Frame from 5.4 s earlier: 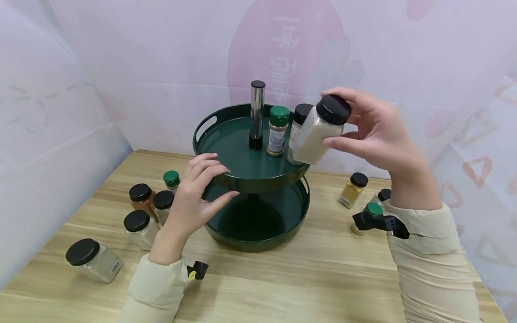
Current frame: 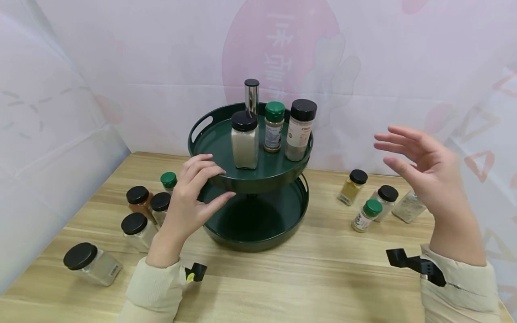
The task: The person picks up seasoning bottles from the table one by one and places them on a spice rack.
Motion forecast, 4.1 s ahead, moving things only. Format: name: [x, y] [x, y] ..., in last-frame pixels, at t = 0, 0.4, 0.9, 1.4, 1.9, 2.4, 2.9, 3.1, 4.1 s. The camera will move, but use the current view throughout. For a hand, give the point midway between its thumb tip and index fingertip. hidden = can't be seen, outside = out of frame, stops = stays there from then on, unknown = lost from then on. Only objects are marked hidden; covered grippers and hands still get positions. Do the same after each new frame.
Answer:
large black-lidded jar of coarse grey seasoning: [410, 205] [410, 205] [410, 205] [410, 205] [410, 205] [414, 203] [414, 204] [415, 204] [420, 204]

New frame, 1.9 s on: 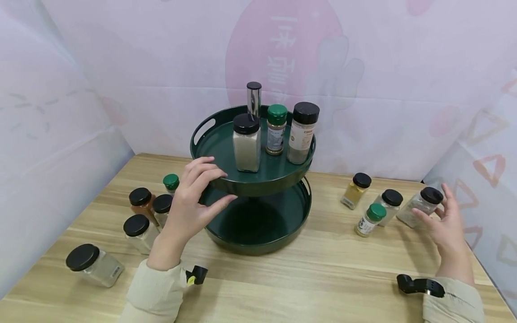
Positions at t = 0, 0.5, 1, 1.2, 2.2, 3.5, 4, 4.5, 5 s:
large black-lidded jar of coarse grey seasoning: [419, 207] [419, 207] [419, 208] [420, 209] [425, 209] [430, 191] [420, 185] [403, 182] [380, 173]
right hand: [420, 195] [416, 196] [415, 197] [414, 198] [422, 198] [428, 183] [419, 177] [402, 172] [379, 165]

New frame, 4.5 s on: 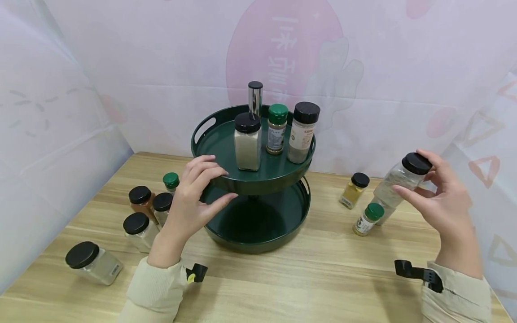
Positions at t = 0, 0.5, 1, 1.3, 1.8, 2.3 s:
large black-lidded jar of coarse grey seasoning: [402, 181] [379, 172] [355, 160] [345, 155] [333, 143] [311, 136]
right hand: [400, 172] [378, 165] [352, 152] [341, 146] [327, 135] [308, 126]

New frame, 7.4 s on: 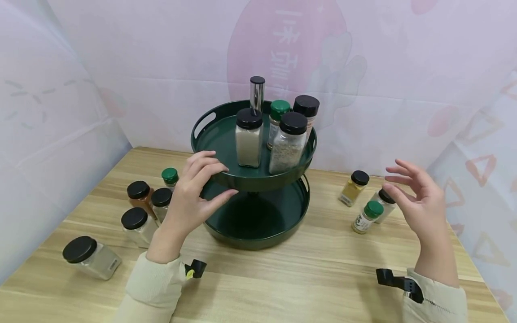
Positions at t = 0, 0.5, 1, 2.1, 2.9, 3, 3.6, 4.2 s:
small green-capped bottle with white label: [367, 216] [367, 216] [367, 216] [367, 217] [368, 211] [368, 211] [373, 203] [367, 194]
right hand: [382, 173] [373, 194] [364, 203] [358, 213] [359, 208] [359, 207] [364, 199] [358, 189]

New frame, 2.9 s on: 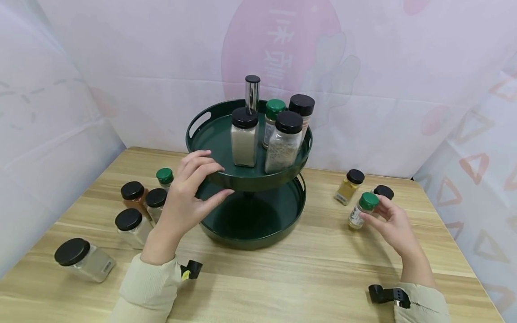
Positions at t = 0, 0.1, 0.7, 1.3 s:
small green-capped bottle with white label: [364, 210] [363, 209] [368, 202] [362, 193]
right hand: [354, 206] [355, 205] [359, 197] [354, 188]

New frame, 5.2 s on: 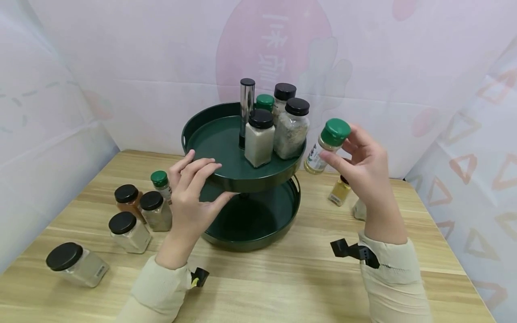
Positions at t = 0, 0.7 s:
small green-capped bottle with white label: [326, 146] [293, 136]
right hand: [318, 142] [286, 129]

